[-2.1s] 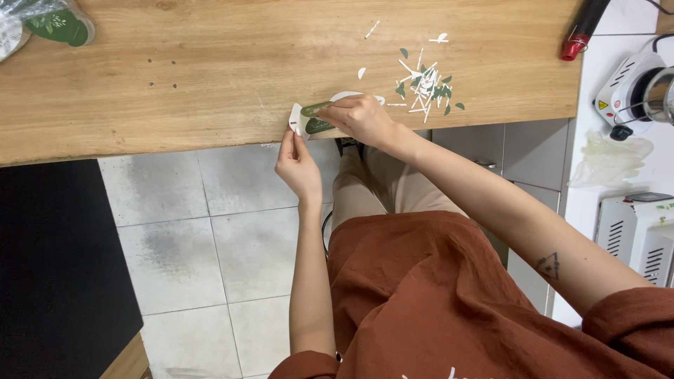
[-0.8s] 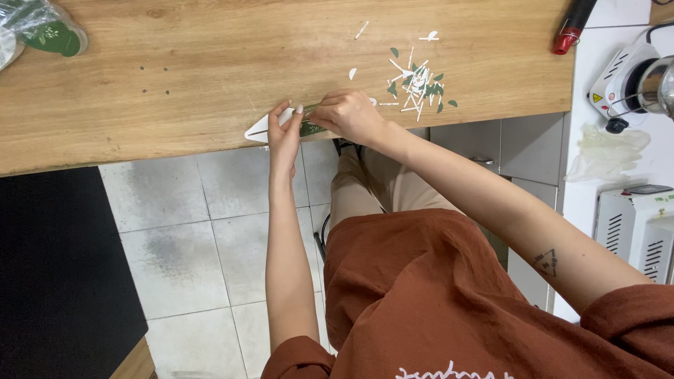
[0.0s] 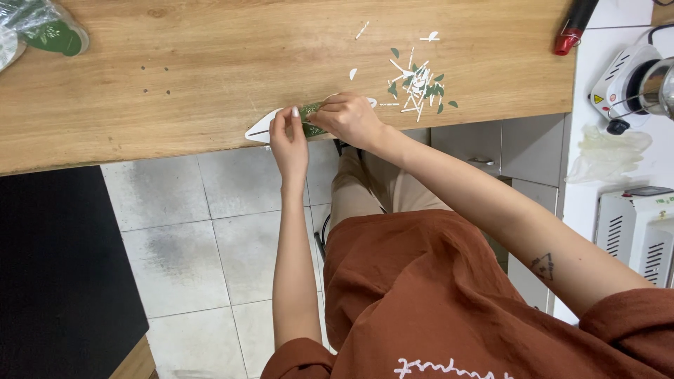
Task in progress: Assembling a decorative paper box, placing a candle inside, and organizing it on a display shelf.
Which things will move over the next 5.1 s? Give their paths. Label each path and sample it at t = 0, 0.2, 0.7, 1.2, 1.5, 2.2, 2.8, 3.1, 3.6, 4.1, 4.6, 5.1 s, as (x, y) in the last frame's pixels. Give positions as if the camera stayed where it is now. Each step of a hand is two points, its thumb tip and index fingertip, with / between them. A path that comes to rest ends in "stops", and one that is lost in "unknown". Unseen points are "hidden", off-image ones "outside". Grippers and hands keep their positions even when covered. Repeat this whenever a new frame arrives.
left hand: (296, 113)/(298, 111) (301, 131)/(299, 120) (302, 122)/(302, 121) (302, 124)/(302, 125) (305, 124)/(305, 125) (269, 139)/(235, 131) (292, 134)/(287, 121) (298, 132)/(295, 109) (293, 127)/(276, 99) (297, 120)/(297, 110) (297, 121)/(298, 110) (302, 133)/(295, 107)

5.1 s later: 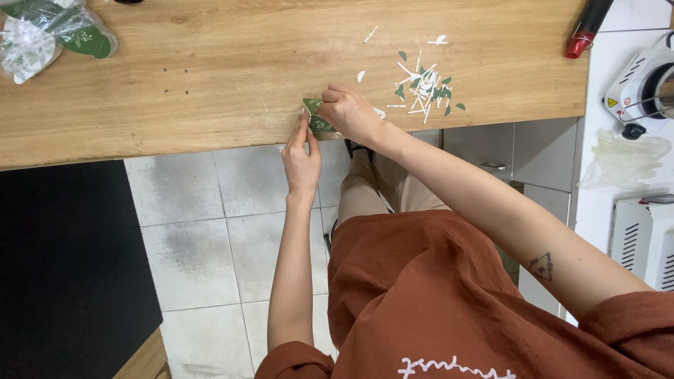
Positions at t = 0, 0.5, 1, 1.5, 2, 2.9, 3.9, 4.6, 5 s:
left hand: (309, 132)/(304, 108) (307, 129)/(308, 109) (308, 130)/(310, 110) (311, 129)/(301, 110) (312, 122)/(311, 113) (304, 129)/(317, 119) (313, 126)/(323, 118) stops
right hand: (322, 115)/(327, 116) (321, 115)/(329, 115) (324, 119)/(324, 117) (323, 119)/(323, 112) (327, 117)/(326, 102) (330, 113)/(333, 116) (336, 111)/(338, 109) stops

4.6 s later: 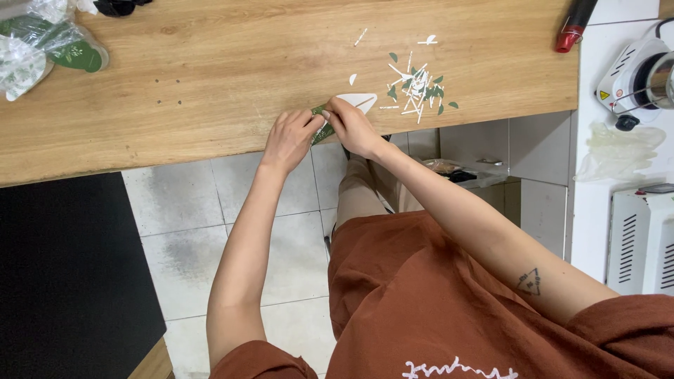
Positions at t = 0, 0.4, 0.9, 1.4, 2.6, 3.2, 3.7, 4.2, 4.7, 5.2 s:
green and white leaf-patterned paper box: (324, 123) (324, 122) (321, 119) (330, 113) (325, 133) (324, 113) (347, 119) (338, 123) (339, 112) (341, 113)
left hand: (310, 128)/(318, 121) (305, 130)/(318, 119) (306, 126)/(310, 120) (312, 117)/(318, 113) (375, 151)/(323, 133) (351, 136)/(320, 132) (325, 139)/(310, 114) (320, 136)/(284, 116) (330, 106)/(330, 118) (331, 107)/(329, 102)
right hand: (324, 113)/(330, 115) (324, 113)/(329, 115) (327, 109)/(332, 110) (359, 110)/(364, 89) (354, 141)/(355, 140) (333, 178)/(336, 170) (375, 99)/(367, 82) (360, 111)/(359, 107) (350, 111)/(349, 107) (346, 111)/(351, 107)

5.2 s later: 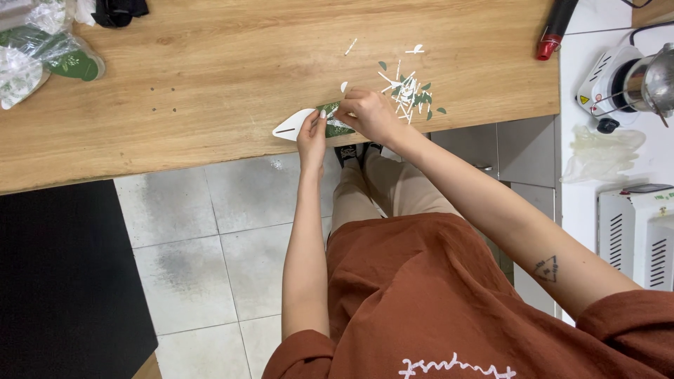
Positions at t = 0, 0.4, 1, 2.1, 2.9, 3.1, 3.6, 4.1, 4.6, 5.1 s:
left hand: (323, 115)/(322, 110) (305, 125)/(288, 124) (325, 129)/(320, 110) (336, 125)/(333, 108) (337, 123)/(331, 103) (338, 123)/(332, 103) (338, 123)/(327, 109) (337, 123)/(327, 111) (326, 120)/(343, 110) (326, 119)/(344, 109)
right hand: (338, 117)/(342, 114) (337, 118)/(344, 114) (337, 118)/(344, 115) (344, 114)/(348, 98) (349, 113)/(352, 110) (349, 115)/(352, 110) (349, 107)/(353, 109) stops

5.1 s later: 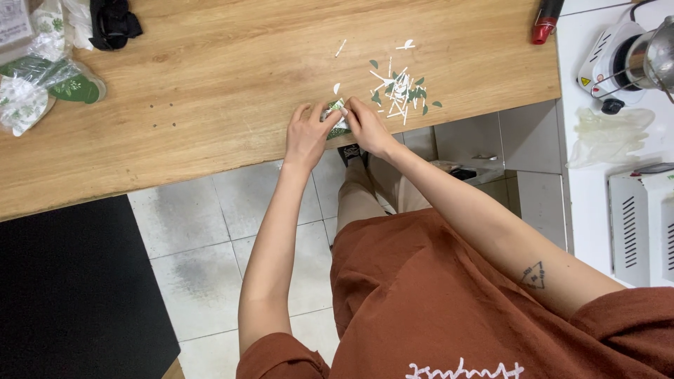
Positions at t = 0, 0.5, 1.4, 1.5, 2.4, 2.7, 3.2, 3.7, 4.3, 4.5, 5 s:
green and white leaf-patterned paper box: (336, 119) (331, 121) (456, 115) (499, 105) (664, 108) (634, 126) (566, 267) outside outside outside outside
left hand: (321, 122)/(338, 111) (313, 123)/(315, 114) (456, 63)/(446, 66) (503, 49)/(491, 55) outside outside outside/(650, 266) outside outside outside outside
right hand: (345, 109)/(348, 112) (348, 116)/(352, 115) (471, 83)/(462, 79) (517, 77)/(509, 75) outside outside (592, 292)/(568, 293) outside outside outside outside

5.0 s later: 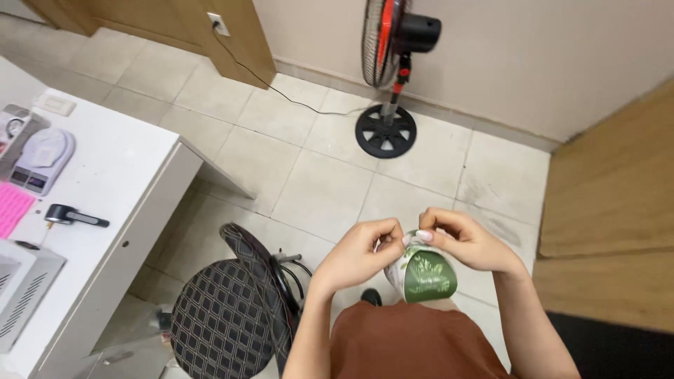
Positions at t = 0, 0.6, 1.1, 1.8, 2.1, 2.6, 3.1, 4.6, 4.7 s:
green and white leaf-patterned paper box: (421, 270) (371, 107) (291, 42) outside outside outside outside outside outside
left hand: (409, 245)/(397, 254) (345, 94)/(345, 107) (268, 36)/(270, 48) outside outside outside outside outside outside
right hand: (424, 236)/(429, 243) (355, 92)/(360, 97) (274, 32)/(285, 36) outside outside outside outside outside outside

